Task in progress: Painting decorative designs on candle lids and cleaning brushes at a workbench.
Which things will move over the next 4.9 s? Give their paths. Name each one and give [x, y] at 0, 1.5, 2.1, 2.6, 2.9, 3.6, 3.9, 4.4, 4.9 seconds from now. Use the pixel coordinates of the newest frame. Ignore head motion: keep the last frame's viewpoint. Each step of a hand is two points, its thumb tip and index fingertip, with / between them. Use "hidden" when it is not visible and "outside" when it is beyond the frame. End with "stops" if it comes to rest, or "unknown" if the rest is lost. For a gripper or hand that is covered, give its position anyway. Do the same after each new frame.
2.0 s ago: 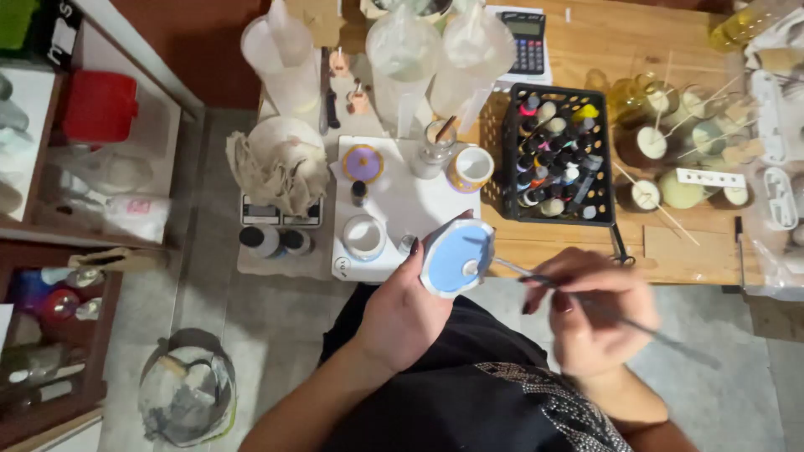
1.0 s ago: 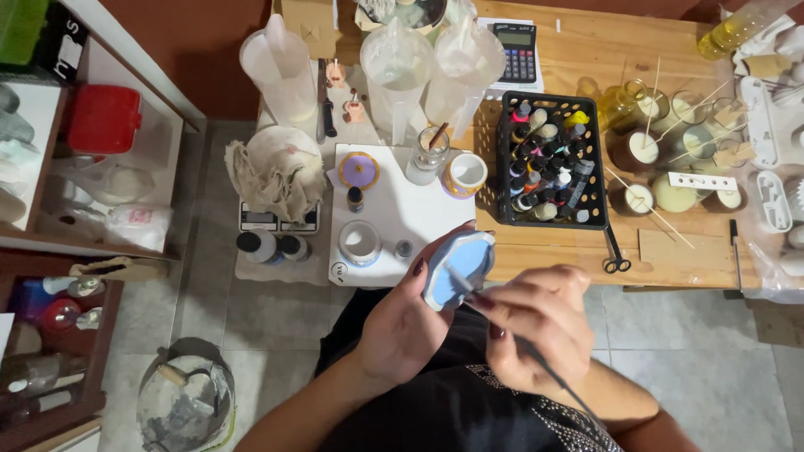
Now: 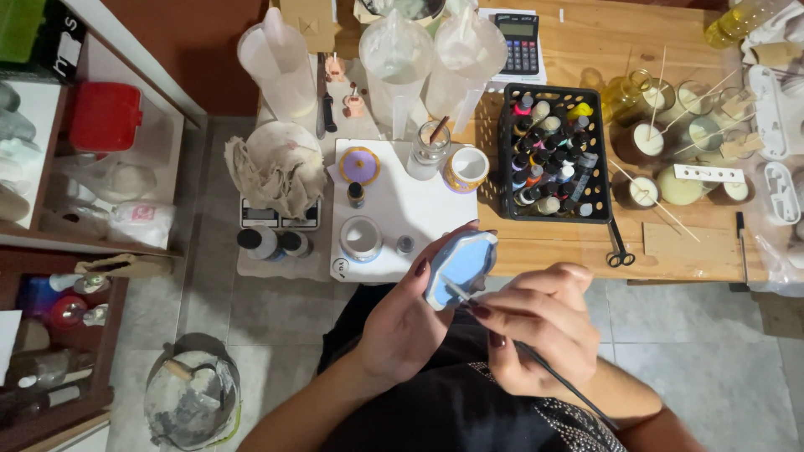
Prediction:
blue candle lid with silver rim: [461, 269] [463, 267] [329, 263] [337, 260] [351, 256] [471, 279] [479, 287] stops
thin black paintbrush: [530, 352] [529, 359] [451, 236] [414, 242] [452, 228] [567, 335] stops
left hand: [423, 265]/[468, 231] [425, 261]/[471, 230] [290, 270]/[321, 229] [300, 266]/[332, 229] [315, 264]/[348, 227] [440, 272]/[478, 241] [451, 279]/[490, 250] stops
right hand: [493, 319]/[494, 306] [484, 340]/[476, 317] [435, 244]/[437, 237] [405, 249]/[404, 242] [440, 234]/[439, 229] [518, 326]/[526, 316] [518, 323]/[528, 324] [517, 325]/[527, 323] [520, 330]/[530, 323]

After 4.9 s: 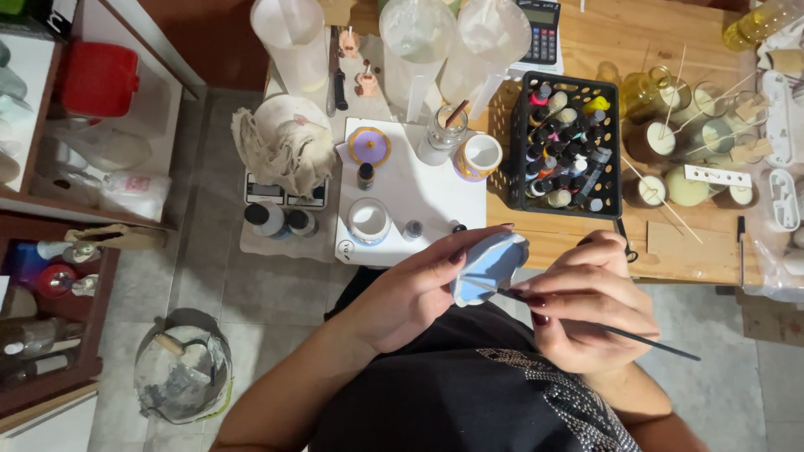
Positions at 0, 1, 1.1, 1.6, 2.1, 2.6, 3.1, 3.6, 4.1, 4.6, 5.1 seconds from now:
thin black paintbrush: [580, 319] [569, 340] [563, 342] [578, 335] [578, 325] [579, 327] [578, 336] [572, 318] [576, 317] stops
left hand: [461, 259]/[502, 233] [462, 258]/[501, 229] [463, 258]/[502, 229] [463, 258]/[504, 228] [461, 258]/[503, 229] [459, 253]/[498, 228] [459, 243]/[497, 226] [458, 250]/[500, 229] stops
right hand: [531, 311]/[542, 304] [530, 311]/[538, 314] [527, 312]/[534, 318] [527, 310]/[536, 311] [531, 310]/[541, 306] [527, 315]/[535, 309] [522, 316]/[528, 315] [526, 305]/[537, 301] [528, 300]/[538, 300] [538, 290]/[550, 298] [538, 290]/[545, 295]

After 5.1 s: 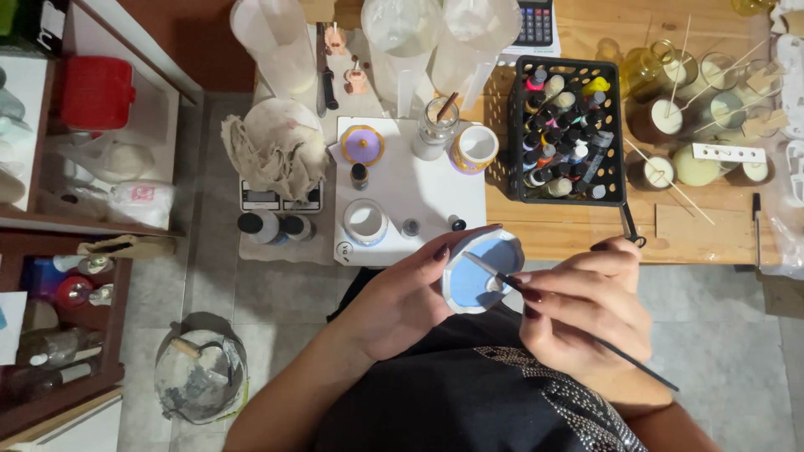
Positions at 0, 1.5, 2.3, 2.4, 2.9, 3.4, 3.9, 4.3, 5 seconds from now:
blue candle lid with silver rim: [482, 270] [479, 276] [474, 277] [474, 276] [471, 272] [470, 271] [469, 267] stops
thin black paintbrush: [570, 321] [592, 311] [599, 254] [599, 253] [613, 283] [602, 278] [601, 280] [596, 283] [604, 280]
left hand: [442, 259]/[489, 233] [436, 257]/[492, 236] [429, 256]/[477, 237] [429, 256]/[477, 237] [427, 252]/[469, 236] [428, 253]/[472, 234] [432, 252]/[471, 228] stops
right hand: [528, 288]/[534, 294] [553, 287]/[566, 284] [570, 247]/[582, 251] [567, 247]/[579, 251] [574, 263]/[593, 268] [560, 256]/[577, 259] [553, 252]/[571, 260] [551, 258]/[570, 263] [562, 254]/[575, 260]

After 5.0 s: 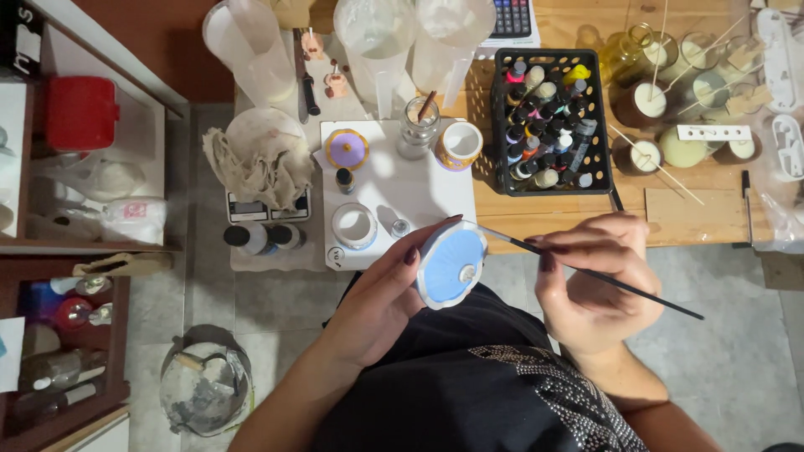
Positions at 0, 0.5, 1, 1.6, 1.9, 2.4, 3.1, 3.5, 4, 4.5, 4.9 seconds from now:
blue candle lid with silver rim: [452, 264] [452, 265] [455, 266] [450, 264] [449, 263] [447, 263] [437, 254] [354, 222] [337, 216] [350, 212] [377, 222]
thin black paintbrush: [588, 271] [584, 275] [578, 275] [592, 278] [595, 281] [597, 285] [613, 286] [516, 215] [417, 205] [417, 209] [558, 188]
left hand: [414, 254]/[452, 226] [413, 255]/[450, 227] [415, 255]/[452, 226] [408, 248]/[452, 227] [406, 249]/[451, 226] [403, 250]/[446, 225] [387, 242]/[428, 225] [301, 227]/[347, 197] [286, 221]/[328, 190] [298, 214]/[336, 186] [323, 223]/[357, 197]
right hand: [546, 248]/[558, 253] [537, 253]/[553, 256] [535, 253]/[550, 259] [544, 253]/[560, 257] [549, 255]/[567, 260] [549, 261]/[565, 264] [562, 264]/[577, 267] [499, 217]/[503, 216] [403, 216]/[408, 208] [403, 218]/[404, 211] [544, 191]/[541, 183]

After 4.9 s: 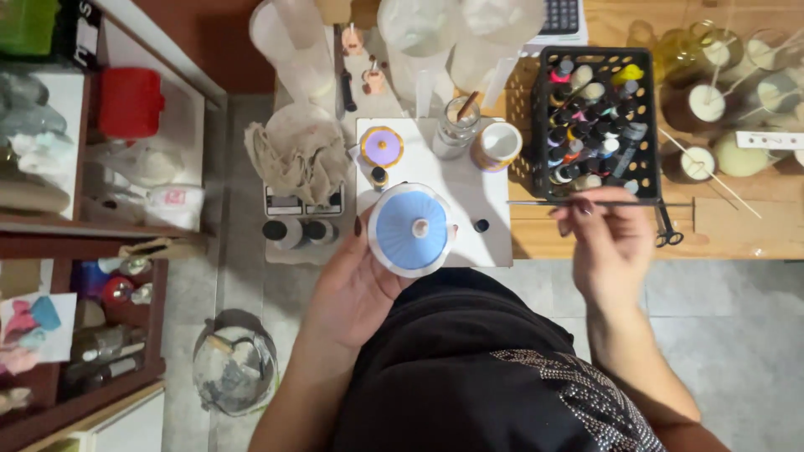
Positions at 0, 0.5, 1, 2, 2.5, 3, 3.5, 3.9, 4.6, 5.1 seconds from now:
blue candle lid with silver rim: [411, 230] [463, 259] [472, 267] [473, 269] [472, 267] [472, 264] [454, 246] [453, 245] [462, 253] [469, 259]
thin black paintbrush: [601, 203] [620, 344] [616, 348] [611, 352] [614, 354] [604, 357] [592, 326] [582, 334] [612, 345] [592, 345]
left hand: [359, 230]/[392, 204] [415, 250]/[459, 213] [420, 257]/[463, 221] [421, 263]/[463, 222] [422, 261]/[464, 221] [421, 261]/[460, 219] [394, 243]/[431, 207] [395, 244]/[427, 209] [409, 255]/[443, 207] [420, 265]/[450, 214]
right hand: [585, 205]/[582, 196] [603, 332]/[593, 314] [600, 329]/[590, 317] [591, 332]/[584, 324] [597, 339]/[586, 326] [586, 343]/[579, 329] [596, 324]/[576, 311] [577, 329]/[567, 315] [599, 331]/[589, 319] [580, 325]/[575, 320]

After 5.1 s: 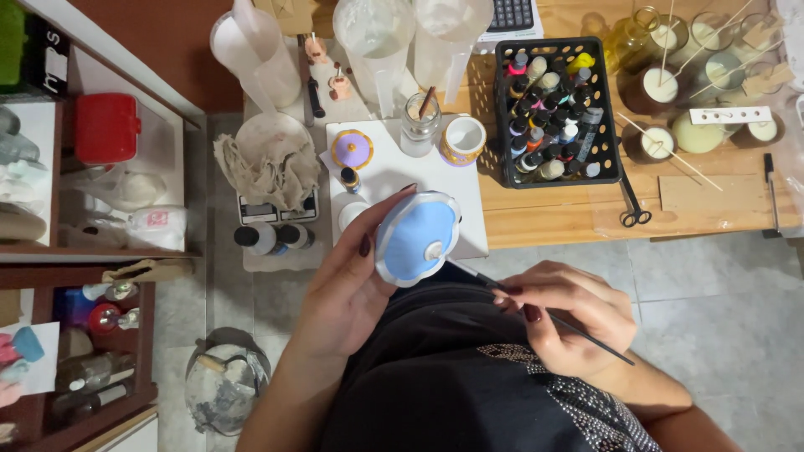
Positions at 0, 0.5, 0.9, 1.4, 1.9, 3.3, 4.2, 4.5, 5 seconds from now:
blue candle lid with silver rim: [417, 239] [417, 238] [417, 239] [417, 237] [415, 234] [408, 223] [410, 231] stops
thin black paintbrush: [540, 311] [540, 309] [538, 313] [539, 309] [539, 309] [535, 312] [579, 268] [569, 258] [570, 261]
left hand: [368, 247]/[398, 198] [368, 247]/[399, 196] [367, 249]/[398, 198] [365, 244]/[399, 196] [360, 239]/[393, 193] [351, 222]/[389, 178] [356, 231]/[390, 185] stops
right hand: [530, 294]/[522, 289] [532, 293]/[523, 290] [526, 299]/[516, 294] [533, 295]/[517, 288] [529, 295]/[517, 286] [524, 303]/[520, 292] [527, 249]/[538, 246] [520, 239]/[529, 235] [520, 248]/[527, 241]

